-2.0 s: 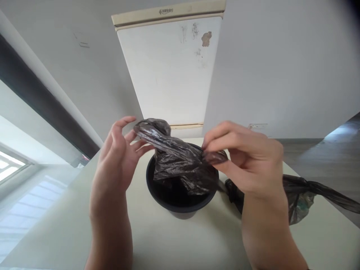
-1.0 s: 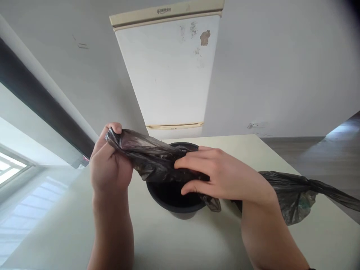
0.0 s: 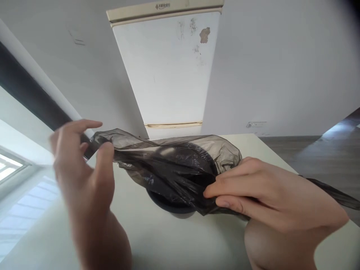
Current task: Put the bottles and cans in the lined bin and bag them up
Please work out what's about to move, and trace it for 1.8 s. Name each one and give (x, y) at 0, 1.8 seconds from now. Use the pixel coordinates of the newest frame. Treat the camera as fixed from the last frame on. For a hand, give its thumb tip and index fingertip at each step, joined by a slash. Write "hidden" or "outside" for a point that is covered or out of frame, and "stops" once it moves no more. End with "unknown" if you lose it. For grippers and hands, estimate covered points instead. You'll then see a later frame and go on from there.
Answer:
empty black bin liner: (174, 171) (177, 183)

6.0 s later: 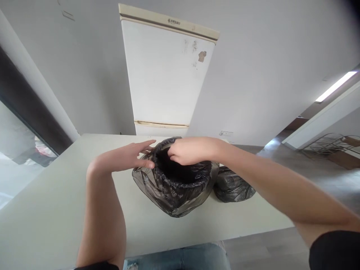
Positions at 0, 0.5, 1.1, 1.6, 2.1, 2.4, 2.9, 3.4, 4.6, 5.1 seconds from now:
empty black bin liner: (175, 181) (181, 176) (178, 171) (181, 173) (178, 170) (176, 169) (179, 159) (178, 159) (213, 145) (222, 143)
small round waste bin: (180, 174) (181, 172) (180, 168) (181, 171) (180, 169) (179, 168) (182, 157) (182, 158) (217, 145) (225, 144)
right hand: (176, 161)/(177, 163) (216, 157)/(210, 162) (220, 162)/(222, 157) (190, 191)/(209, 157) unknown

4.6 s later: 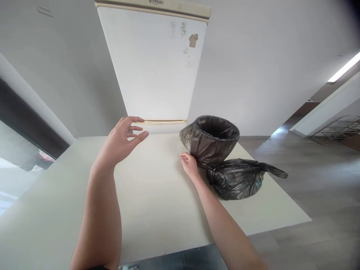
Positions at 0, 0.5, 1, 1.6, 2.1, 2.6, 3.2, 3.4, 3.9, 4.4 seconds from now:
empty black bin liner: (209, 140) (219, 138) (230, 138) stops
small round waste bin: (214, 140) (223, 138) (233, 137) stops
black bag of bottles and cans: (237, 179) (237, 179) (237, 179) (237, 179) (237, 179) (237, 179) (237, 179) (237, 179) (226, 181) (176, 190)
left hand: (149, 131)/(145, 123) (150, 132)/(147, 124) (152, 134)/(148, 125) (154, 135)/(151, 126) (156, 137)/(153, 129) (156, 137)/(154, 130) (158, 137)/(156, 130) (158, 137)/(155, 130) (155, 138)/(154, 130) (164, 153)/(165, 145)
right hand: (183, 159)/(180, 156) (193, 158)/(192, 158) (195, 157)/(198, 153) (185, 163)/(182, 163) (179, 167)/(176, 168) (175, 170)/(172, 171) (189, 209)/(187, 214) (276, 185)/(277, 183) (248, 170)/(248, 170) (191, 158)/(191, 161)

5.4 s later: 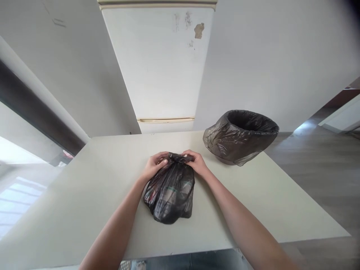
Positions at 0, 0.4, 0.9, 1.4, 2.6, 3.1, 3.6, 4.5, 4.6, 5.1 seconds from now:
left hand: (169, 161)/(170, 155) (159, 155)/(159, 156) (143, 151)/(144, 152) (148, 152)/(150, 150) (147, 153)/(147, 156) (140, 152)/(140, 149) (137, 152)/(138, 153) (146, 150)/(152, 150) (146, 150)/(152, 150) (147, 150)/(151, 154)
right hand: (183, 162)/(182, 157) (194, 152)/(193, 152) (200, 149)/(197, 152) (191, 157)/(190, 150) (188, 154)/(186, 151) (204, 148)/(198, 149) (191, 166)/(195, 168) (173, 165)/(171, 164) (172, 167)/(169, 166) (163, 177)/(162, 168)

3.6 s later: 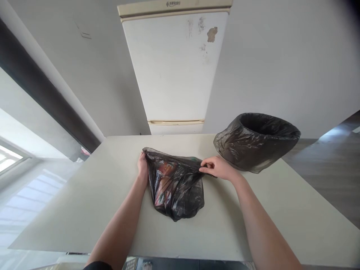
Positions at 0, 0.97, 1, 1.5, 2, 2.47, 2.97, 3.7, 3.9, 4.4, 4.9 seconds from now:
black bag of bottles and cans: (175, 186) (180, 190) (181, 191) (179, 197) (180, 193) (175, 202) (177, 199) (181, 193) stops
clear bottle with teal cap: hidden (179, 165) (179, 166) (176, 171) (143, 133) (123, 146) stops
left hand: (147, 152)/(148, 153) (155, 150)/(162, 150) (155, 150)/(161, 151) (157, 150)/(161, 155) (158, 152)/(160, 155) (159, 156)/(158, 156) unknown
right hand: (200, 169)/(204, 171) (182, 166)/(180, 166) (180, 169)/(178, 167) (172, 178)/(171, 169) (138, 138)/(145, 117) (117, 150)/(120, 137) (127, 147)/(130, 134) (146, 147)/(148, 140) (151, 146)/(151, 142) (194, 169)/(193, 172) (189, 171)/(189, 175)

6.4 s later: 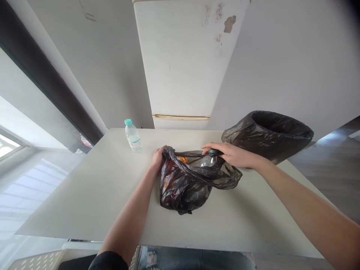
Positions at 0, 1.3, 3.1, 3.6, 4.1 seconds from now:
black bag of bottles and cans: (188, 181) (182, 187) (177, 194) (178, 193) (180, 192)
clear bottle with teal cap: (210, 160) (200, 170) (114, 168) (112, 170) (112, 170)
right hand: (218, 155)/(201, 150) (217, 163)/(200, 156) (102, 160)/(103, 153) (119, 150)/(118, 145) (180, 168)/(174, 169)

